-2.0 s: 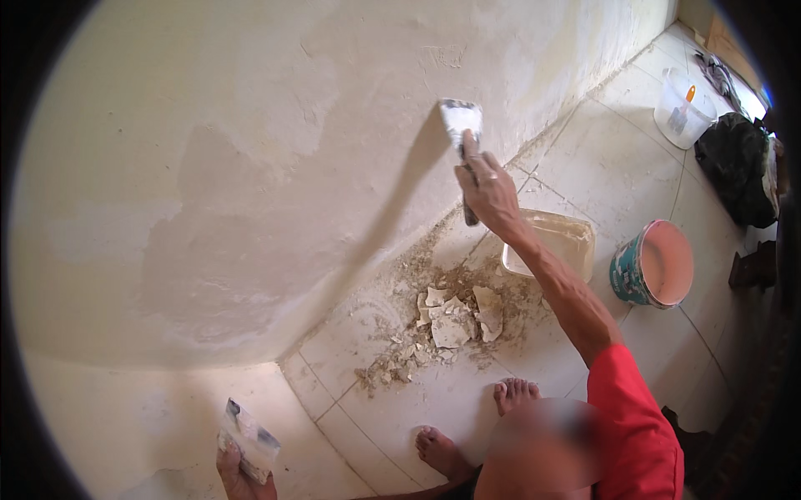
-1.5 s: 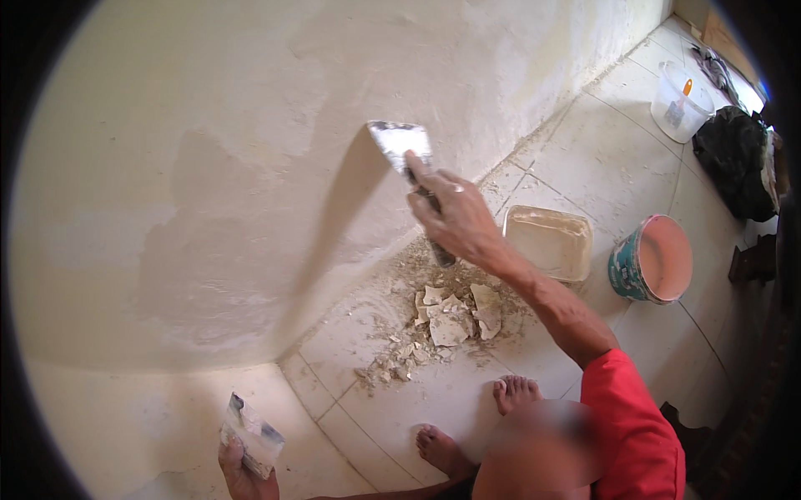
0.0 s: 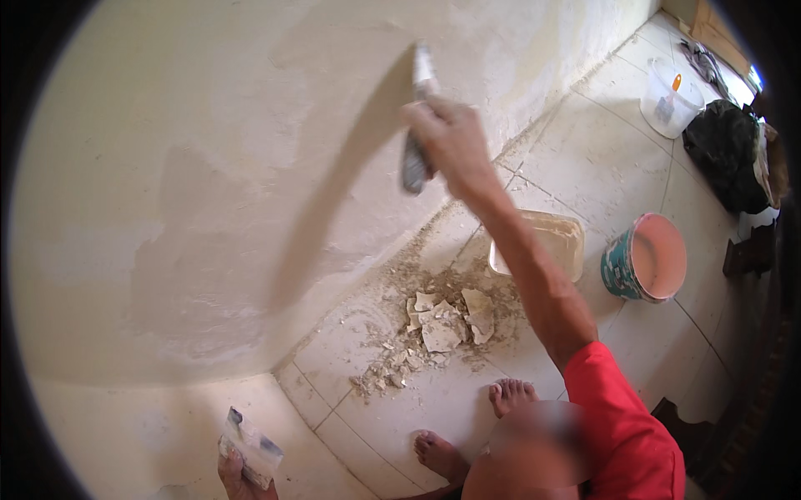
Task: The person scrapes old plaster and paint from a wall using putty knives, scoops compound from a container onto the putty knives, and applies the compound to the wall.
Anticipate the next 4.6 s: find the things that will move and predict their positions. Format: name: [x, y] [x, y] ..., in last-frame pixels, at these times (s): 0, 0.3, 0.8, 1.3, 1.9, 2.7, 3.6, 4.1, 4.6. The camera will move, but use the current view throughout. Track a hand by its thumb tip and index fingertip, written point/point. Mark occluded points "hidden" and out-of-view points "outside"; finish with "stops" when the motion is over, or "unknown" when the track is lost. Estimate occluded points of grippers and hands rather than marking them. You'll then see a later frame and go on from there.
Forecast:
putty knife with dark handle: [421, 106] [435, 119] [463, 128] [431, 131] [433, 77] [402, 191] [432, 152] [442, 130] [453, 155]
right hand: [411, 114]/[404, 118] [422, 142]/[426, 113] [450, 129]/[456, 110] [419, 144]/[423, 125] [416, 84]/[422, 78] [407, 199]/[407, 164] [418, 172]/[439, 139] [435, 137]/[426, 142] [446, 160]/[446, 147]

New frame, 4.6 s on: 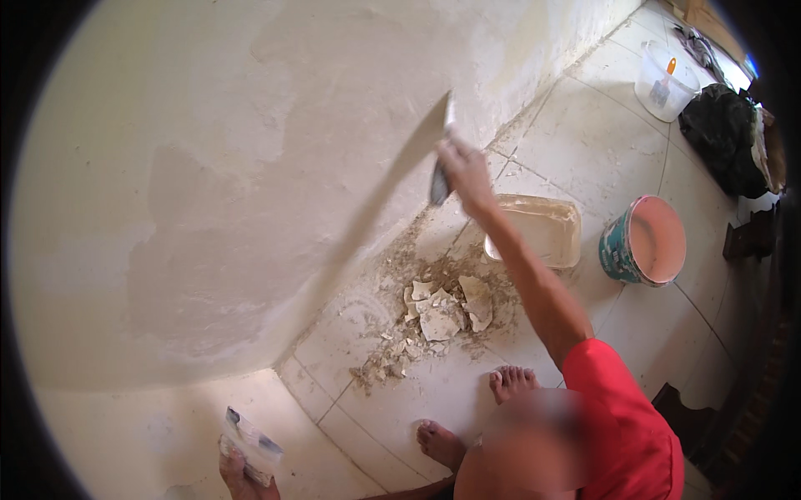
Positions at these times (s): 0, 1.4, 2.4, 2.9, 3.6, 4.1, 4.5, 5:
putty knife with dark handle: [446, 144] [313, 372] [439, 192] [409, 225] [394, 182] [399, 186] [423, 180] [441, 175]
wide flat metal scraper blade: [252, 444] [247, 403] [254, 415] [256, 414] [257, 415] [259, 415] [262, 414] [268, 411]
left hand: [239, 454]/[234, 425] [236, 413]/[230, 400] [236, 423]/[230, 410] [237, 420]/[232, 407] [238, 423]/[231, 408] [240, 424]/[232, 408] [240, 421]/[232, 406] [246, 421]/[236, 405]
right hand: [439, 149]/[439, 136] [367, 383]/[309, 371] [433, 196]/[432, 193] [397, 224]/[409, 201] [379, 205]/[403, 171] [390, 187]/[386, 186] [404, 197]/[425, 167] [431, 178]/[421, 183]

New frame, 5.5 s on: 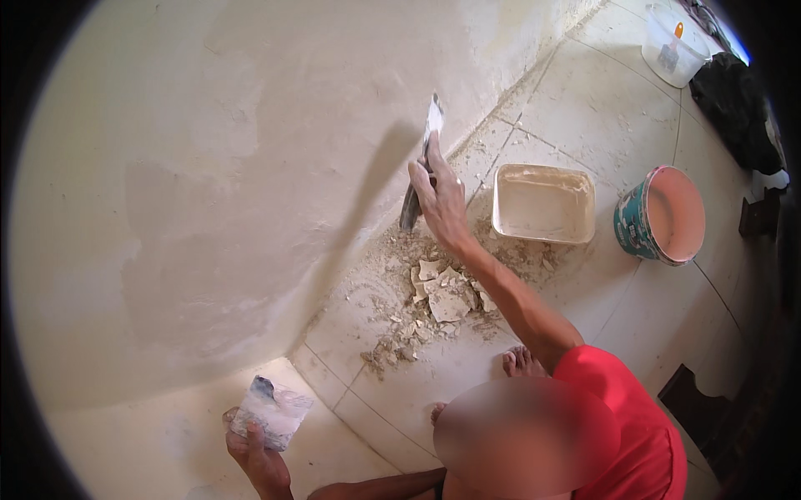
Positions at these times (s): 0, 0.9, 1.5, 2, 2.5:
putty knife with dark handle: [424, 155] [425, 169] [358, 317] [344, 394] [342, 338]
wide flat metal scraper blade: [270, 412] [268, 418] [269, 415] [254, 397] [270, 416]
left hand: [252, 423]/[243, 405] [248, 428]/[240, 414] [248, 425]/[242, 408] [249, 414]/[245, 392] [283, 422]/[269, 407]
right hand: [407, 174]/[421, 143] [418, 168]/[419, 154] [356, 323]/[347, 300] [364, 387]/[368, 403] [371, 351]/[361, 359]

